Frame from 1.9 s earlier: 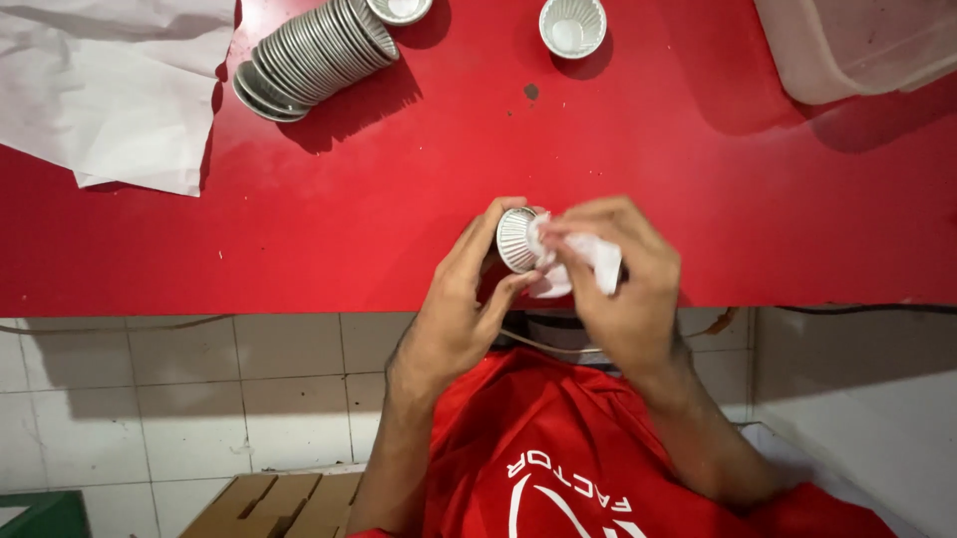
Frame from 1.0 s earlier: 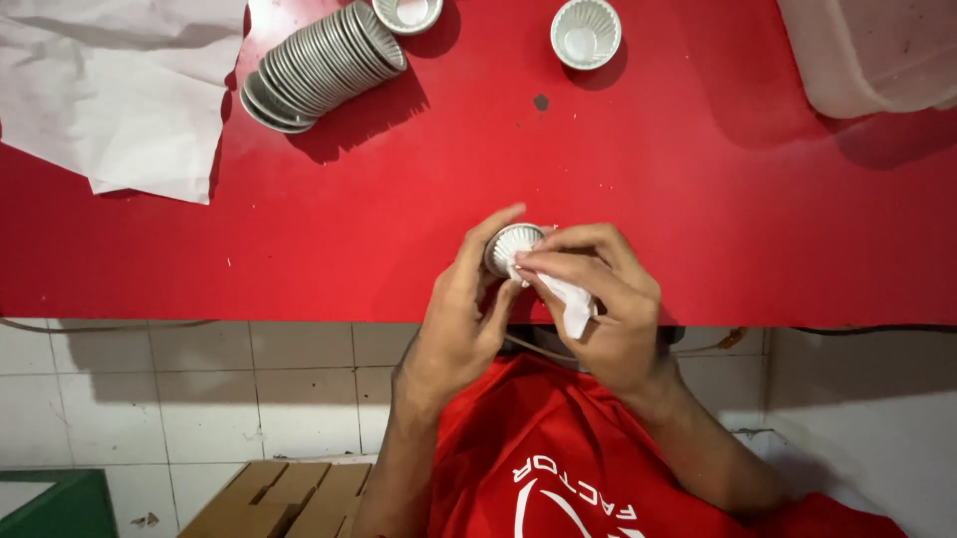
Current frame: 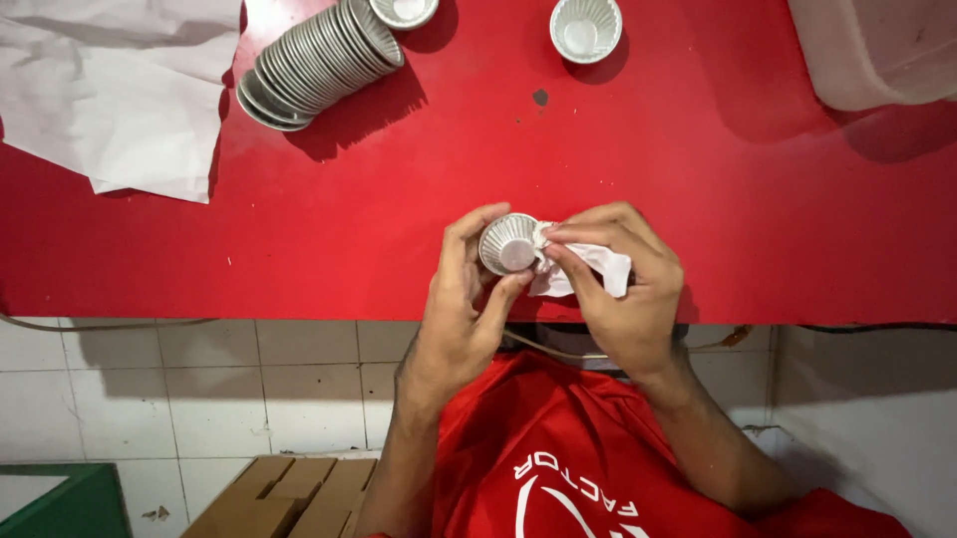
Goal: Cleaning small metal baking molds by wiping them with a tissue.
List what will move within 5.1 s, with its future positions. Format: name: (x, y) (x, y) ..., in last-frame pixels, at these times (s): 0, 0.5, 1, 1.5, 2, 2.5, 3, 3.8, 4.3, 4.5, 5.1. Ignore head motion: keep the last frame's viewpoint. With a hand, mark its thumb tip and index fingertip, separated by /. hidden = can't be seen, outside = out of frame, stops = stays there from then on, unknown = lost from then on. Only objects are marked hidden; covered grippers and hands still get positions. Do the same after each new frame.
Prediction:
small fluted metal mold: (510, 244) (548, 252) (517, 215) (516, 213) (511, 207) (523, 211) stops
crumpled white tissue: (586, 265) (616, 244) (561, 224) (569, 247) (559, 253) (545, 241) (549, 232) (559, 224) (546, 234) (552, 221) (553, 234)
left hand: (523, 274)/(501, 207) (572, 288)/(542, 211) (522, 249)/(519, 181) (509, 244)/(507, 176) (504, 238)/(503, 170) (517, 243)/(520, 180) (514, 240)/(520, 175) (515, 241)/(521, 179) (510, 235)/(513, 171) (513, 239)/(516, 176) (512, 237)/(520, 176)
right hand: (545, 246)/(548, 238) (571, 230)/(576, 221) (507, 222)/(515, 198) (533, 232)/(525, 215) (536, 234)/(528, 220) (551, 238)/(520, 214) (553, 225)/(524, 196) (524, 235)/(517, 236) (517, 212)/(513, 195) (527, 233)/(520, 226) (520, 213)/(521, 207)

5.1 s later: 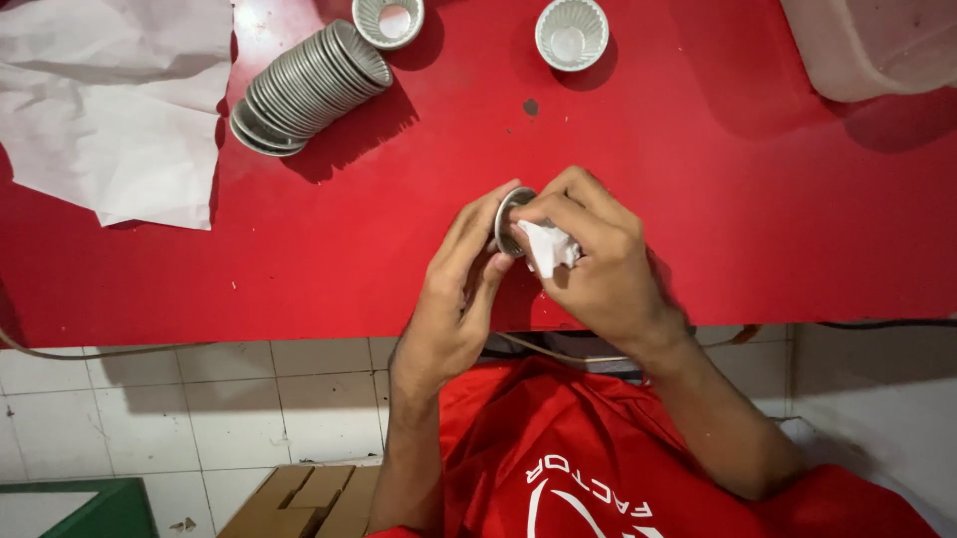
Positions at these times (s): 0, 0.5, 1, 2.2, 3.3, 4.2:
crumpled white tissue: (549, 247) (574, 236) (546, 235) (568, 216) (555, 222) (556, 231)
left hand: (507, 252)/(513, 191) (508, 250)/(513, 189) (501, 243)/(500, 178) (500, 244)/(501, 180) (500, 247)/(498, 186) (501, 242)/(499, 176)
right hand: (515, 227)/(515, 221) (543, 219)/(530, 208) (544, 221)/(512, 203) (531, 229)/(525, 215) (528, 239)/(534, 245) (545, 214)/(524, 190)

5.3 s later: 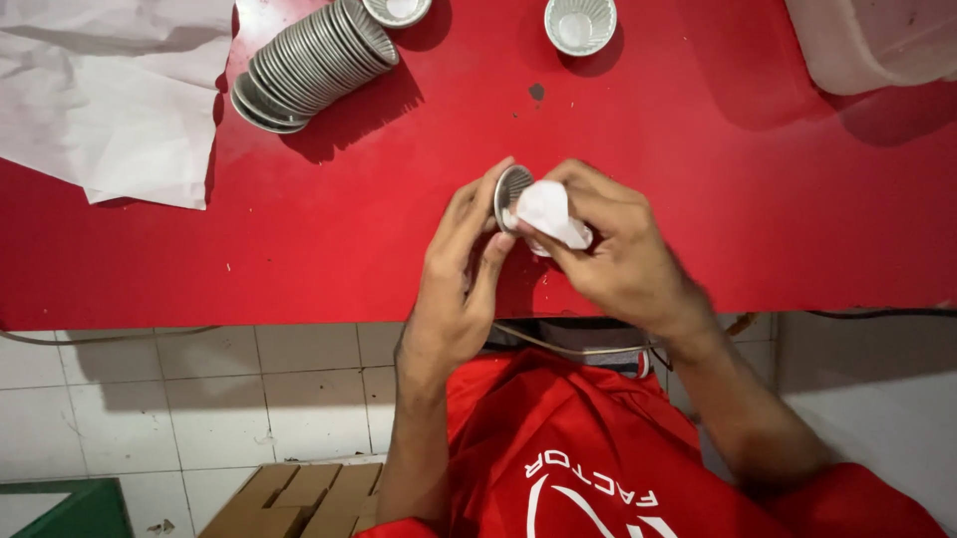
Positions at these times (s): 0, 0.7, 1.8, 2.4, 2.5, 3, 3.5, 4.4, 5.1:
small fluted metal mold: (513, 199) (518, 201) (498, 212) (500, 215) (504, 215) (492, 219) (640, 204) (508, 239) (507, 236)
crumpled white tissue: (547, 212) (557, 227) (580, 175) (589, 186) (602, 188) (579, 209) (766, 134) (677, 235) (532, 249)
left hand: (506, 229)/(507, 165) (505, 229)/(503, 167) (471, 220)/(499, 172) (477, 221)/(505, 196) (478, 221)/(507, 196) (470, 223)/(502, 199) (589, 216)/(626, 183) (459, 244)/(516, 214) (472, 233)/(514, 234)
right hand: (521, 229)/(520, 215) (554, 220)/(544, 221) (597, 176)/(541, 145) (631, 193)/(583, 173) (626, 185)/(582, 166) (610, 212)/(578, 197) (717, 129)/(718, 122) (628, 224)/(632, 213) (515, 258)/(512, 251)

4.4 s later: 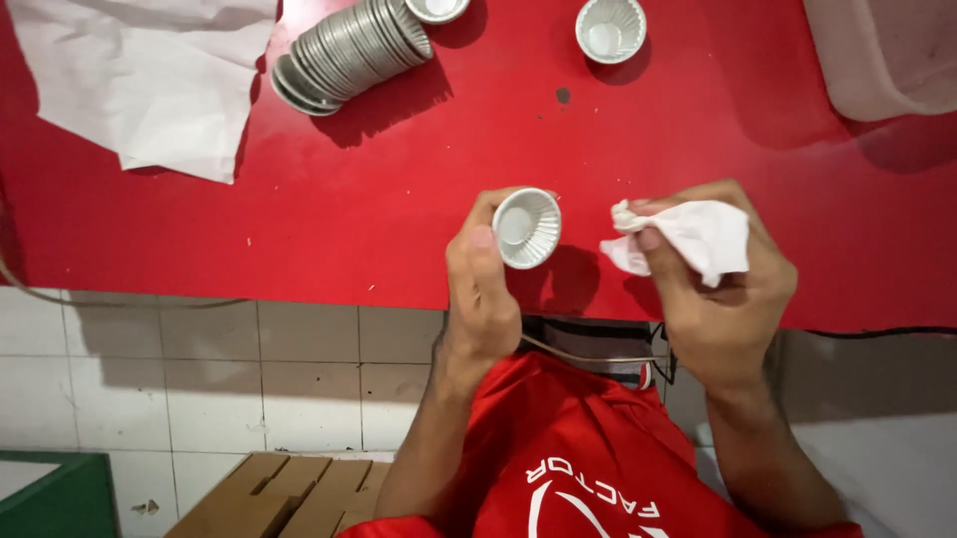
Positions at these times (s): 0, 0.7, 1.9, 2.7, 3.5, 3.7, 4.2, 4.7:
small fluted metal mold: (526, 227) (527, 224) (527, 232) (515, 230) (563, 211) (584, 209) (622, 165) (626, 57)
crumpled white tissue: (692, 236) (548, 240) (647, 216) (603, 255) (642, 220) (672, 215) (704, 201) (739, 99)
left hand: (479, 226)/(535, 205) (492, 216)/(531, 225) (481, 241)/(540, 215) (466, 230)/(511, 226) (556, 248)/(535, 169) (587, 251)/(558, 164) (625, 208)/(611, 115) (631, 111)/outside
right hand: (645, 222)/(649, 212) (531, 247)/(529, 240) (601, 223)/(604, 216) (556, 250)/(554, 234) (601, 225)/(605, 212) (628, 213)/(627, 202) (664, 196)/(660, 186) (706, 90)/(690, 78)

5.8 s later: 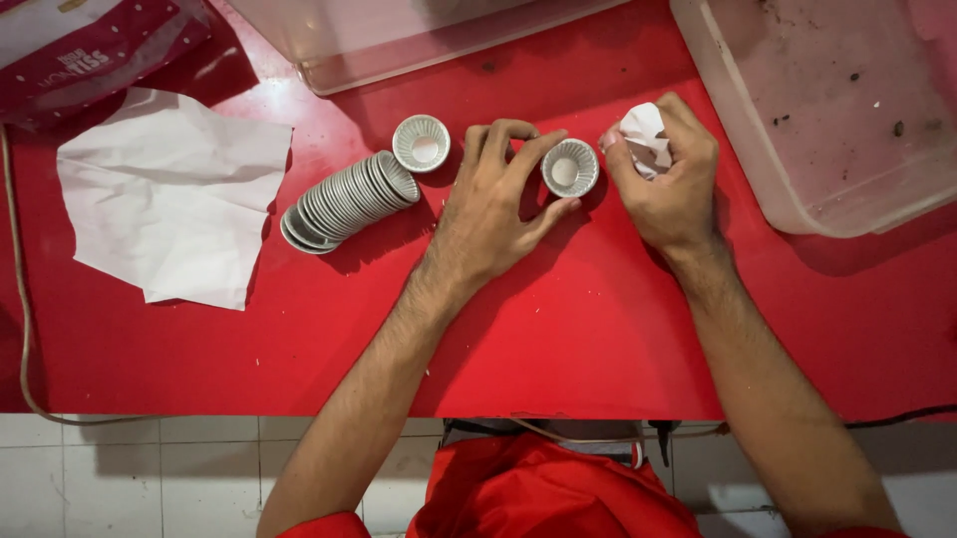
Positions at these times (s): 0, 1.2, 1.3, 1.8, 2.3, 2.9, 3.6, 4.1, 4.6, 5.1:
small fluted metal mold: (420, 143) (420, 143) (420, 143) (422, 140) (491, 132) (565, 174) (564, 221) (518, 272) (495, 296) (497, 296)
crumpled white tissue: (646, 138) (641, 134) (642, 132) (641, 132) (641, 134) (645, 143) (632, 187) (572, 255) (533, 293) (535, 292)
left hand: (579, 201)/(558, 134) (479, 129)/(418, 66) (468, 145)/(393, 92) (451, 155)/(401, 135) (515, 159)/(468, 102) (583, 206)/(558, 135) (580, 268)/(554, 204) (525, 308)/(513, 257) (465, 305)/(504, 283) (464, 319)/(483, 302)
right hand: (608, 128)/(611, 142) (606, 127)/(614, 146) (605, 128)/(612, 146) (606, 128)/(611, 147) (605, 128)/(612, 149) (614, 134)/(608, 141) (598, 181)/(604, 194) (529, 249)/(524, 241) (500, 279)/(485, 279) (495, 293)/(489, 291)

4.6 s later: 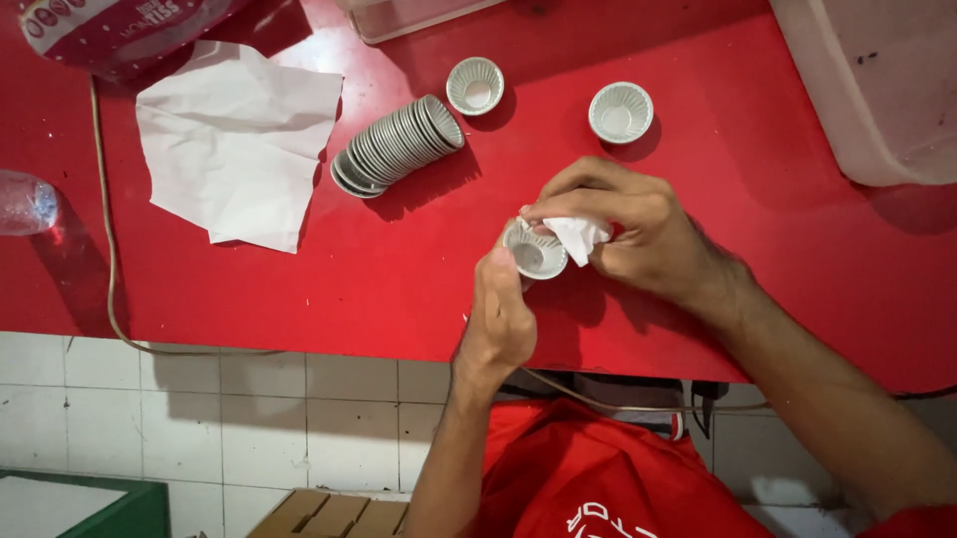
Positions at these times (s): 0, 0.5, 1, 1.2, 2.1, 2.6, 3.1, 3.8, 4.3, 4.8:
small fluted metal mold: (535, 248) (536, 252) (534, 266) (535, 275) (554, 280) (553, 283) (561, 289) (550, 286) stops
crumpled white tissue: (576, 236) (577, 234) (576, 254) (591, 282) (586, 315) (580, 309) (576, 304) (570, 310) (565, 318) (568, 327)
left hand: (505, 252)/(546, 234) (503, 271)/(523, 256) (500, 255)/(530, 282) (502, 256)/(527, 296) (537, 270)/(545, 301) (529, 265)/(545, 307) (531, 267)/(546, 308) (523, 264)/(544, 307) (510, 255)/(546, 313) (517, 254)/(539, 308)
right hand: (542, 223)/(526, 219) (537, 235)/(531, 232) (552, 244)/(534, 250) (576, 279)/(547, 272) (568, 296)/(556, 291) (543, 303)/(537, 299) (546, 278)/(542, 279) (533, 295)/(528, 292) (523, 301)/(521, 297) (540, 307)/(527, 302)

